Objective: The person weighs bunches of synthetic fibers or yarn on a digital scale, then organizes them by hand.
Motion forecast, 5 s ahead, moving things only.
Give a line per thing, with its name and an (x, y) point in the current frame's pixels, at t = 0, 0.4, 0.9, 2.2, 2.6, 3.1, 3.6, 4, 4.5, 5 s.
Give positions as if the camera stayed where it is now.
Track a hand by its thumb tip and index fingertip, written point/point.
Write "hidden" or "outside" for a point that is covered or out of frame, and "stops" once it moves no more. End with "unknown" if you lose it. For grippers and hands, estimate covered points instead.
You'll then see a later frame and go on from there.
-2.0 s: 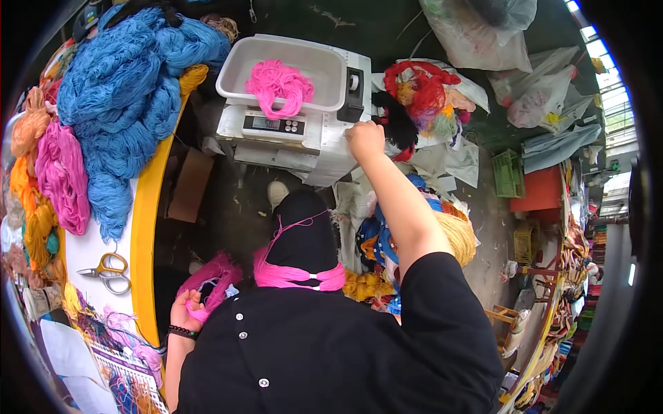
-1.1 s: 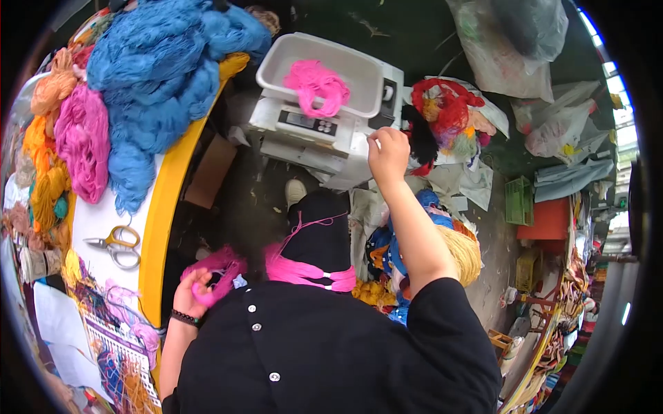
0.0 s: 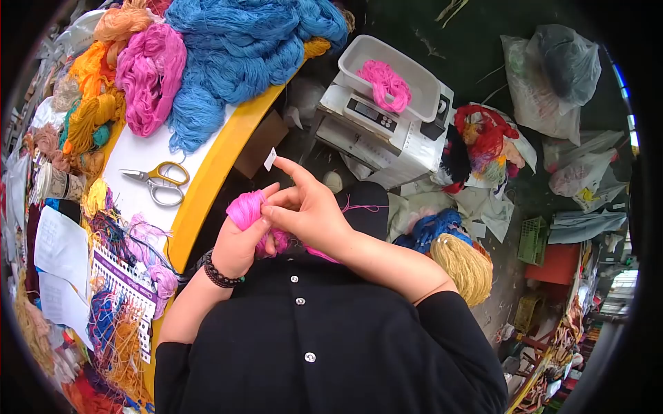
large pink yarn hank: (247, 211) (248, 213) (257, 217) hidden (246, 227) (247, 229) (247, 229) (244, 235) (233, 246) (256, 260)
small pink yarn bunch: (385, 84) (385, 84) (385, 84) (385, 84) (382, 78) (388, 79) (385, 74) (454, 45) (285, 248) (310, 281)
small white label sticker: (270, 158) (274, 160) (285, 149) hidden (401, 69) (409, 88) (384, 70) (354, 87) (254, 161) (273, 215)
left hand: (269, 214)/(275, 190) (266, 220)/(277, 194) (255, 212)/(265, 197) unknown
right hand: (270, 210)/(278, 164) (274, 212)/(280, 165) (295, 204)/(292, 155) unknown

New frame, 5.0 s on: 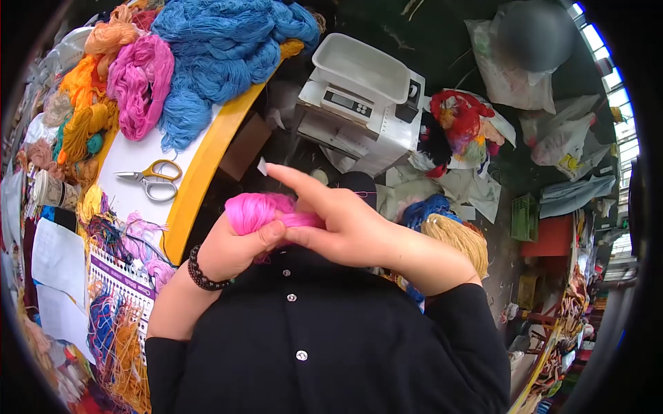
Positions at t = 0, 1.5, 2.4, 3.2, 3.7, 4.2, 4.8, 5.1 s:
large pink yarn hank: (249, 212) (231, 211) (258, 190) (248, 200) (228, 213) (247, 219) (231, 216) (207, 203)
small pink yarn bunch: (298, 218) (308, 199) (312, 190) (341, 178) (365, 228) (336, 229) hidden hidden
labeled pink yarn bundles: (333, 243) (333, 243) (333, 243) (333, 243) (333, 243) (320, 239) (467, 198) (531, 203)
small white label sticker: (262, 167) (285, 196) (294, 192) (256, 181) (360, 228) hidden hidden hidden
left hand: (283, 220)/(285, 225) (276, 202)/(278, 203) (282, 193)/(284, 203) (246, 185)/(248, 184) (211, 207)/(219, 200) (220, 195)/(234, 191) (192, 179)/(205, 170) (219, 190)/(230, 183)
right hand: (296, 233)/(275, 165) (291, 206)/(287, 195) (300, 195)/(301, 190) (373, 155)/(360, 157) (467, 217)/(465, 217) (355, 258)/(357, 229) (554, 200)/(557, 188) (579, 208)/(582, 202)

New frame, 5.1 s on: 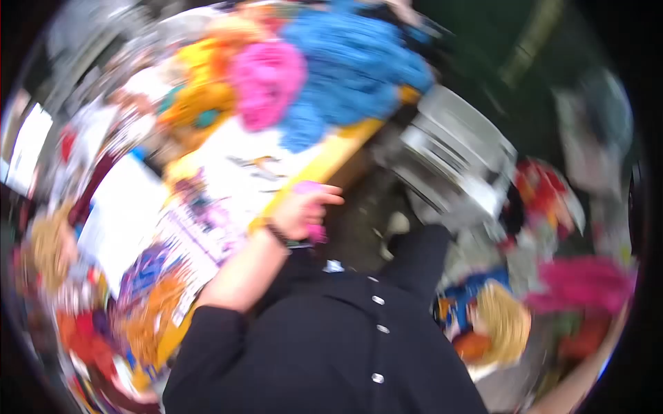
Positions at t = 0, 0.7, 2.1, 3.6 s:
large pink yarn hank: (311, 202) (308, 203) (323, 196) (311, 202)
labeled pink yarn bundles: (580, 285) hidden (511, 308) (511, 308)
left hand: (326, 194)/(336, 193) (311, 191)/(317, 169) (337, 200)/(351, 190) (256, 163)/(252, 173)
right hand: (619, 290)/(622, 285) (327, 252)/(329, 219) (350, 219)/(349, 206) (488, 212)/(481, 218)

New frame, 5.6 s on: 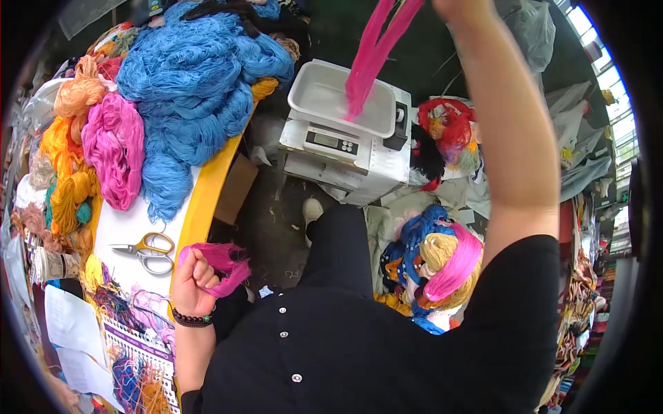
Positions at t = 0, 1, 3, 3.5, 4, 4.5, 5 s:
large pink yarn hank: (218, 266) (246, 258) hidden hidden (242, 272) (245, 273) (248, 274)
small pink yarn bunch: (375, 50) (340, 108) stops
left hand: (188, 252)/(196, 254) (261, 257)/(262, 232) unknown
right hand: outside (262, 259)/(261, 260) unknown

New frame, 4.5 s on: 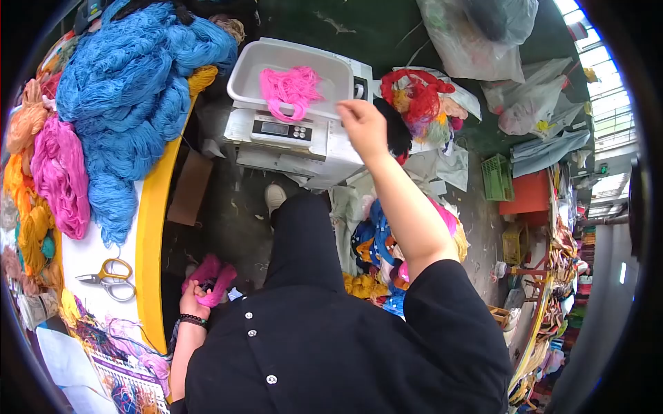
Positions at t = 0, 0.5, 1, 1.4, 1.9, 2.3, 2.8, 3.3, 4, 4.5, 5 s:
large pink yarn hank: (210, 279) (213, 280) (213, 280) (212, 280) (203, 287) (169, 307) (179, 334) (181, 330) (190, 344) (182, 347) (184, 354)
small pink yarn bunch: (290, 90) (290, 90) (290, 90) (290, 90) (290, 88) (243, 215) (205, 291) (207, 296) (229, 337) (222, 345) (225, 343)
small white label sticker: hidden hidden hidden (335, 143) (263, 95) (148, 319) (161, 349) (166, 353) (174, 397) (216, 400) (231, 412)
left hand: (189, 279)/(194, 282) (189, 280)/(194, 283) (189, 280)/(195, 283) (188, 280)/(194, 283) (181, 280)/(189, 281) (171, 308)/(174, 285) (198, 337)/(190, 305) (197, 333)/(195, 304) (211, 339)/(228, 347) (208, 343)/(220, 339) (208, 351)/(214, 358)
right hand: (338, 112)/(340, 106) (336, 144)/(336, 139) (335, 150)/(337, 149) (338, 149)/(338, 148) (276, 125)/(271, 92) (196, 304)/(178, 250) (194, 331)/(178, 276) (197, 334)/(182, 277) (236, 351)/(180, 324) (226, 349)/(218, 335) (246, 346)/(218, 354)

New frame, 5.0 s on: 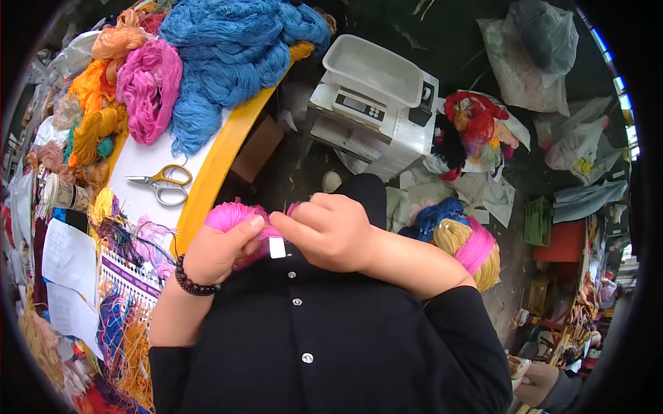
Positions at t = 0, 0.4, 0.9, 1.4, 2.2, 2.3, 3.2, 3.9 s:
large pink yarn hank: (234, 220) (221, 227) (235, 221) (243, 213) (232, 228) (226, 231) (238, 203) (250, 203)
small pink yarn bunch: (285, 215) (283, 225) (291, 220) (299, 213) (377, 231) stops
small white label sticker: (277, 246) (267, 198) (272, 201) (280, 213) (382, 231) (381, 233) (391, 235) hidden
left hand: (261, 222)/(262, 237) (265, 217)/(268, 214) (276, 215)/(273, 214) (274, 224)/(276, 227) (220, 217)/(227, 214) (211, 214)/(221, 212) (247, 195)/(263, 182) (245, 202)/(263, 189)
right hand: (300, 233)/(276, 218) (279, 213)/(279, 203) (285, 211)/(282, 205) (287, 215)/(286, 211) (472, 218)/(472, 217) (472, 220)/(472, 218) (260, 223)/(257, 223) (278, 195)/(271, 194)

